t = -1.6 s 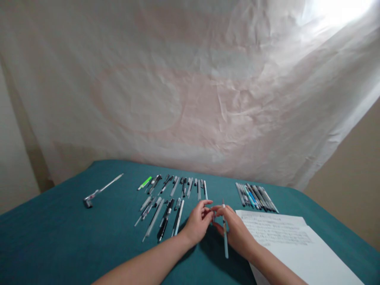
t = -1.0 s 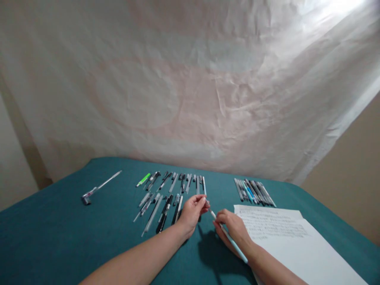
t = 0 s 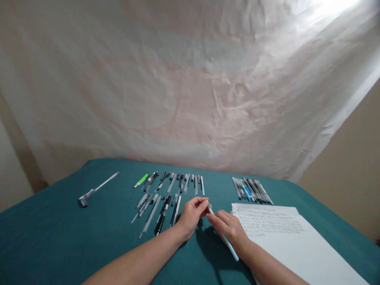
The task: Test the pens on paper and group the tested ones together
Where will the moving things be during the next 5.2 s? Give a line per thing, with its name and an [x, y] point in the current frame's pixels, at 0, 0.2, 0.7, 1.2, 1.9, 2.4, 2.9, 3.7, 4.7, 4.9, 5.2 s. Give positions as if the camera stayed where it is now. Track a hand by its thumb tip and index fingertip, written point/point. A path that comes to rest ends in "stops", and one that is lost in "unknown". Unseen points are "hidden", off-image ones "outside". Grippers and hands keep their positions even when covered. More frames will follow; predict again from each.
pale blue and white pen: [224, 235] [223, 234] [219, 217] [219, 213] [233, 184] [233, 187] stops
translucent grey pen: [202, 186] [202, 186] [202, 186] [202, 186] [202, 186] [202, 186] [202, 181] [208, 190] [215, 196] stops
thin black ink refill: hidden hidden hidden hidden hidden hidden hidden [207, 190] [234, 166] [233, 166] [231, 168]
clear pen cap: [210, 207] [209, 207] [203, 201] [205, 197] hidden hidden hidden hidden hidden hidden hidden
left hand: [209, 202]/[209, 200] [208, 201]/[209, 200] [201, 195]/[200, 194] [199, 195]/[198, 192] [200, 198]/[199, 195] [200, 198]/[199, 195] [199, 198]/[199, 196] [209, 203]/[205, 196] [215, 211]/[215, 206] stops
right hand: [213, 222]/[205, 216] [213, 222]/[205, 216] [219, 209]/[219, 217] [219, 214]/[221, 220] [235, 189]/[236, 189] [215, 185]/[218, 185] [206, 187]/[206, 182] [205, 198]/[205, 198] [231, 169]/[232, 171] [231, 169]/[231, 171] [228, 173]/[229, 174]

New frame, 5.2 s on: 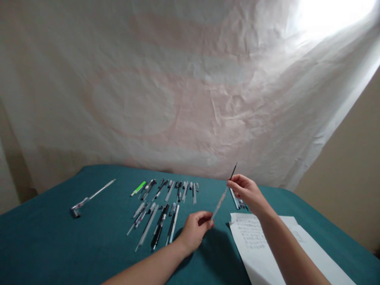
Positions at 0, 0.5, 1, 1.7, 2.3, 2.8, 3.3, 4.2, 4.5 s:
translucent grey pen: [218, 206] [212, 204] [209, 202] [212, 203] [218, 205] stops
right hand: [228, 182]/[229, 183] [215, 186]/[214, 192] [199, 191]/[198, 191] [226, 188]/[223, 188] [229, 185]/[226, 184] [225, 189]/[222, 189] [223, 190]/[222, 193] [224, 190]/[217, 189] [222, 190]/[220, 193]

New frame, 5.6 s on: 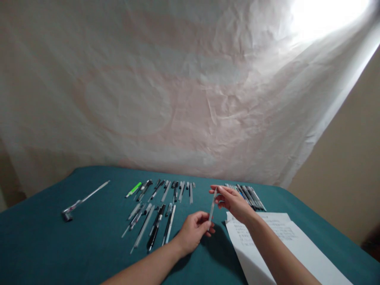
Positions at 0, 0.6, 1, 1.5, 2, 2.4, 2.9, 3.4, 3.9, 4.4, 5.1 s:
translucent grey pen: [212, 207] [213, 208] [212, 209] [212, 209] [212, 207] [255, 214] [287, 238] [287, 240] [292, 240] [291, 241] [284, 236]
left hand: [214, 224]/[214, 221] [215, 225]/[214, 222] [214, 224]/[214, 221] [214, 226]/[214, 223] [214, 221]/[215, 223] [231, 268]/[242, 256] outside/[250, 260] outside/[252, 264] outside/[251, 264] outside/[251, 263] [235, 269]/[239, 253]
right hand: [219, 188]/[212, 189] [217, 190]/[214, 194] [218, 190]/[214, 192] [217, 190]/[213, 194] [216, 202]/[208, 196] [242, 214]/[239, 213] [270, 234]/[271, 238] [271, 234]/[268, 236] [271, 236]/[275, 244] [272, 238]/[276, 245] [263, 228]/[260, 231]

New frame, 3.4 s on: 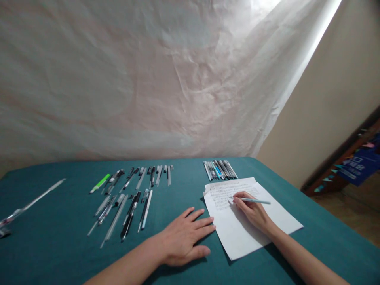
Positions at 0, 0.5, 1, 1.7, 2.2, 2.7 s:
translucent grey pen: [250, 200] [254, 199] [253, 200] [247, 198] [176, 172] [173, 175]
left hand: [211, 257]/[220, 228] [210, 256]/[219, 228] [211, 256]/[219, 228] [204, 237]/[209, 222] [180, 199]/[185, 201] [177, 195]/[179, 196]
right hand: [237, 199]/[236, 201] [238, 200]/[241, 206] [239, 201]/[242, 207] [231, 195]/[229, 199] [171, 173]/[170, 167] [171, 175]/[170, 167]

